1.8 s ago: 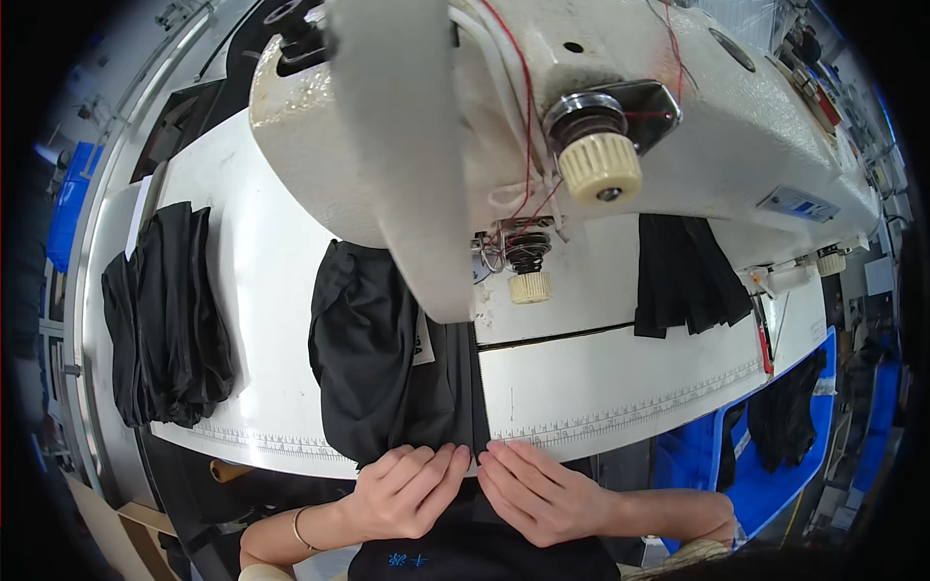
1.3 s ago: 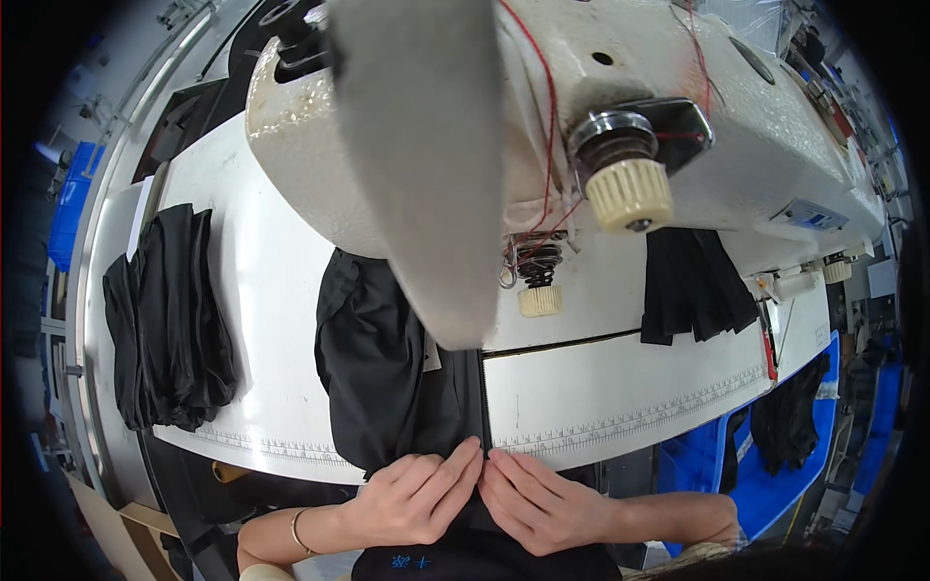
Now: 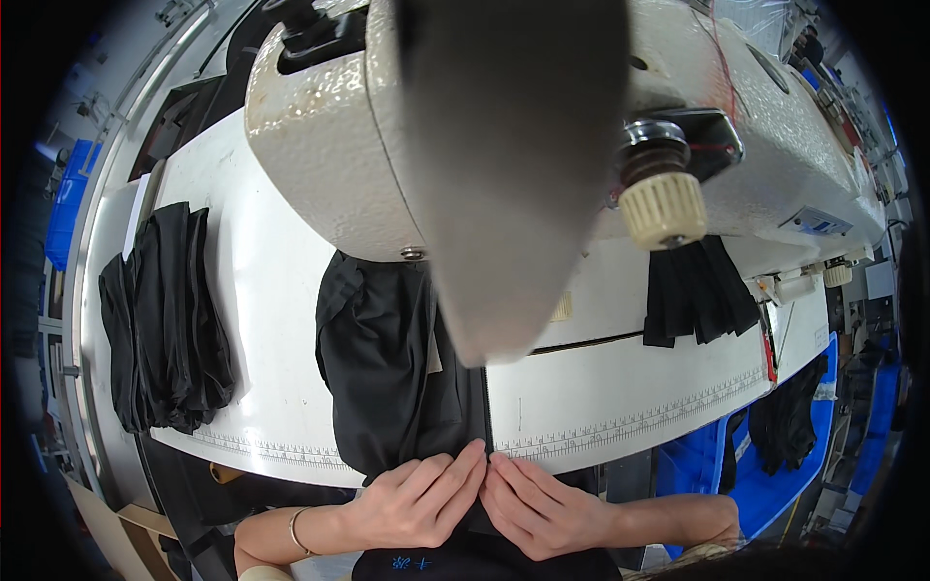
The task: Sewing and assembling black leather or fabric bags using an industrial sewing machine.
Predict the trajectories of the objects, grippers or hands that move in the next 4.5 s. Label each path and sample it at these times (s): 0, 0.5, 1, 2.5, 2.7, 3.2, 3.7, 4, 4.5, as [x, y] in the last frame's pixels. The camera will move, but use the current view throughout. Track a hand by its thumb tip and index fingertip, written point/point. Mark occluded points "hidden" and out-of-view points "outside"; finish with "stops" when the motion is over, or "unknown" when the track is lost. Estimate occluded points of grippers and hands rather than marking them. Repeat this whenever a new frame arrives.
black fabric bag lining: [397, 373] [400, 385] hidden [324, 180] [313, 179] [343, 356] [322, 351] [298, 353] [281, 371]
black binding strip: [482, 410] hidden hidden hidden hidden [437, 419] [431, 466] [473, 463] [448, 442]
left hand: [449, 480]/[470, 461] [446, 461]/[471, 436] [432, 340]/[447, 312] [428, 335]/[451, 301] [422, 307]/[438, 276] [417, 465]/[422, 431] [415, 445]/[431, 417] [342, 407]/[365, 378] [428, 372]/[430, 316]

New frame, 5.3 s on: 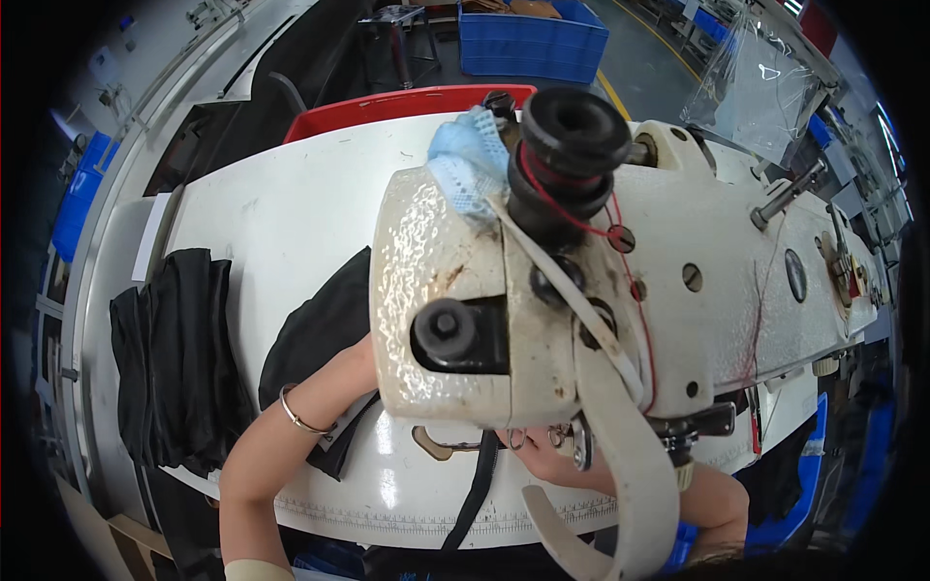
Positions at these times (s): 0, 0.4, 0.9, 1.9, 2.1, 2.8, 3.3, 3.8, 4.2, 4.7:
black fabric bag lining: [323, 341] [308, 352] [335, 376] [346, 397] [347, 390] [337, 365] [305, 371] [293, 382] [275, 401] [277, 402]
black binding strip: [478, 491] [475, 496] [488, 514] [488, 514] [488, 514] [487, 481] [445, 497] [456, 511] [436, 535] hidden
left hand: [477, 344]/[491, 299] [455, 363]/[472, 315] [296, 478]/[310, 465] [245, 358]/[265, 338] [472, 475]/[449, 410] [453, 400]/[462, 365] [442, 421]/[459, 395] [436, 444]/[456, 402] [412, 440]/[433, 402] [436, 431]/[453, 405]
right hand: [508, 429]/[487, 408] [499, 470]/[477, 439] outside/[473, 575] [435, 443]/[425, 430] [463, 442]/[446, 414] [497, 520]/[479, 470] [505, 453]/[497, 434] [503, 459]/[506, 442] [502, 468]/[501, 448] [506, 444]/[504, 423]

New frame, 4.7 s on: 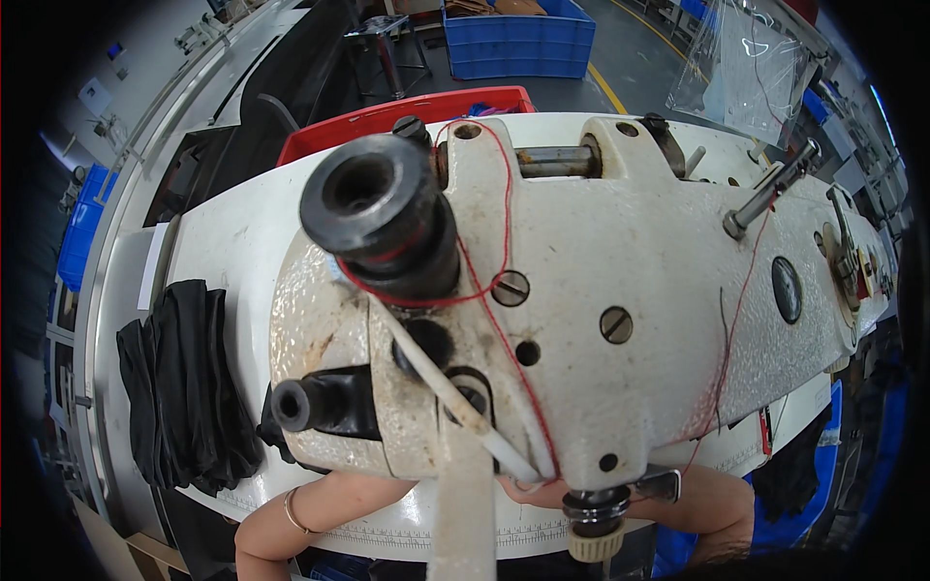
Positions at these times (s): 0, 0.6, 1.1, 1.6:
black fabric bag lining: [270, 428] [298, 437] [308, 423] [299, 380]
black binding strip: hidden hidden [482, 510] [459, 500]
left hand: [427, 448]/[440, 423] [445, 454]/[458, 431] [453, 456]/[468, 428] [439, 438]/[456, 414]
right hand: [497, 458]/[493, 437] [508, 472]/[503, 455] [502, 488]/[493, 474] [497, 463]/[482, 446]

